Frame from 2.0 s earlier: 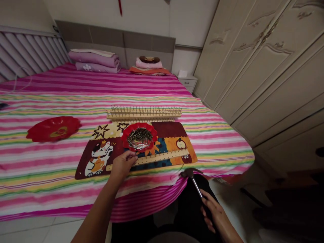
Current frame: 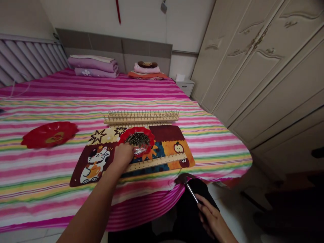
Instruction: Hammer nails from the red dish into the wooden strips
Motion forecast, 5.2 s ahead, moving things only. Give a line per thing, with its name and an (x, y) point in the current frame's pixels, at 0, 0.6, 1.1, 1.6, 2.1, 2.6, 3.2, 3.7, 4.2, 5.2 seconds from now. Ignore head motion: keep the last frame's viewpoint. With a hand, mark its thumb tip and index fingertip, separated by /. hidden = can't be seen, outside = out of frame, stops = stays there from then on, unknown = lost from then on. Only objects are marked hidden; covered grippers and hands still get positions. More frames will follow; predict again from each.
claw hammer: (193, 194) (191, 195) (191, 194) (191, 194) (191, 195) (191, 195) (174, 188) (151, 173) (195, 194) (194, 194)
metal nail: hidden hidden (132, 153) (129, 162) (135, 161) (134, 162) (135, 163) (134, 164) hidden hidden
left hand: (132, 151)/(134, 153) (134, 150)/(133, 153) (132, 155)/(130, 154) (130, 163)/(129, 161) (135, 162)/(134, 162) (134, 162)/(134, 162) (134, 164)/(135, 165) (133, 165)/(135, 167) (131, 157)/(132, 156) (131, 148)/(128, 147)
right hand: (198, 202)/(193, 195) (197, 202)/(192, 195) (196, 203)/(192, 195) (195, 203)/(192, 196) (196, 203)/(192, 195) (196, 203)/(192, 196) (180, 199)/(174, 188) (158, 182)/(151, 172) (199, 203)/(194, 196) (199, 202)/(195, 195)

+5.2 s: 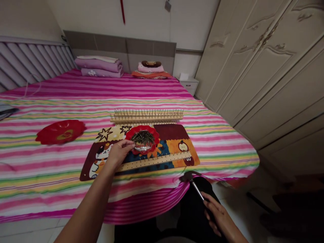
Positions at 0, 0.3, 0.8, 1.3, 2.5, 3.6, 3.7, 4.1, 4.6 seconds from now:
claw hammer: (198, 191) (198, 192) (198, 191) (174, 179) (196, 192) stops
metal nail: (135, 144) (134, 160) (136, 160) (136, 160) hidden hidden hidden hidden hidden
metal nail: hidden hidden hidden hidden hidden (131, 145) (129, 150) (126, 155) (128, 160)
left hand: (137, 145)/(134, 144) (135, 159)/(131, 159) (136, 160)/(134, 160) (135, 161)/(136, 161) (138, 148)/(140, 149) (131, 145)/(130, 144) (129, 148)/(128, 145) (126, 158)/(125, 152) (130, 160)/(128, 160)
right hand: (204, 199)/(199, 192) (203, 200)/(200, 192) (204, 199)/(200, 191) (180, 190)/(174, 180) (202, 199)/(196, 194) stops

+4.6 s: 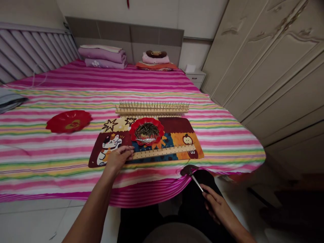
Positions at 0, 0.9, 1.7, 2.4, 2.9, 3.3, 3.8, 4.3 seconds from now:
claw hammer: (199, 186) (198, 185) (198, 185) (198, 185) (198, 185) (190, 189) (151, 159) (190, 182)
right hand: (204, 192)/(199, 185) (203, 191)/(199, 185) (203, 191)/(198, 184) (203, 191)/(198, 184) (203, 191)/(198, 185) (195, 196)/(189, 188) (154, 163)/(148, 153) (195, 190)/(189, 183)

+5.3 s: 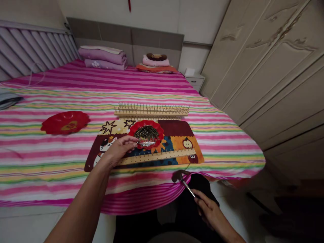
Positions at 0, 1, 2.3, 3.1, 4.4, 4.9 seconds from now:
metal nail: (139, 141) (132, 155) hidden hidden hidden hidden
left hand: (138, 144)/(137, 142) (131, 155)/(133, 154) (128, 156)/(131, 153) (143, 143)/(144, 145) (122, 154)/(120, 152) (125, 157)/(124, 158)

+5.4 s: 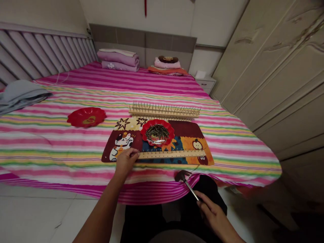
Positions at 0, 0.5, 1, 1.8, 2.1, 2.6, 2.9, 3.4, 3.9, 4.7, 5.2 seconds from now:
claw hammer: (192, 192) (153, 159) (195, 189) (200, 191) (200, 191) (200, 191) (200, 191) (199, 192) (199, 192) (188, 188) (148, 158)
metal nail: hidden hidden hidden hidden hidden hidden (150, 135) (129, 150) (132, 152) (136, 153) (136, 154)
left hand: (139, 153)/(138, 154) (138, 154)/(138, 155) (138, 152)/(138, 150) (150, 137)/(151, 139) (152, 124)/(151, 122) (152, 136)/(151, 138) (150, 135)/(149, 138) (129, 151)/(127, 155) (131, 153)/(130, 157) (135, 153)/(134, 155) (135, 154)/(134, 157)
right hand: (197, 199)/(191, 191) (158, 164)/(151, 154) (202, 197)/(194, 189) (206, 198)/(199, 193) (206, 198)/(198, 193) (206, 198)/(198, 193) (206, 198)/(198, 192) (204, 198)/(198, 193) (204, 198)/(198, 192) (193, 196)/(186, 188) (153, 162)/(145, 153)

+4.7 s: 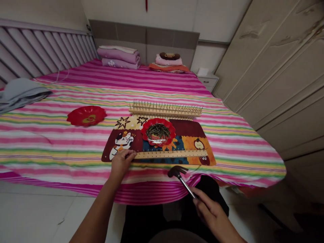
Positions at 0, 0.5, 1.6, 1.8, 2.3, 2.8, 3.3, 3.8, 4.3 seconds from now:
claw hammer: (188, 189) (148, 158) (201, 189) (201, 188) (200, 189) (200, 190) (200, 190) (200, 190) (189, 192)
metal nail: hidden hidden hidden hidden (146, 138) (126, 153) (127, 153) (131, 153) (133, 153)
left hand: (135, 153)/(134, 155) (135, 154)/(134, 157) (151, 137)/(152, 139) (151, 137)/(152, 140) (145, 138)/(142, 139) (127, 154)/(124, 157) (127, 154)/(124, 158) (132, 152)/(131, 154) (131, 152)/(131, 154)
right hand: (194, 198)/(186, 189) (153, 163)/(145, 154) (207, 196)/(201, 190) (207, 196)/(201, 190) (206, 196)/(200, 190) (204, 197)/(199, 190) (205, 197)/(200, 190) (204, 197)/(200, 191) (195, 199)/(187, 191)

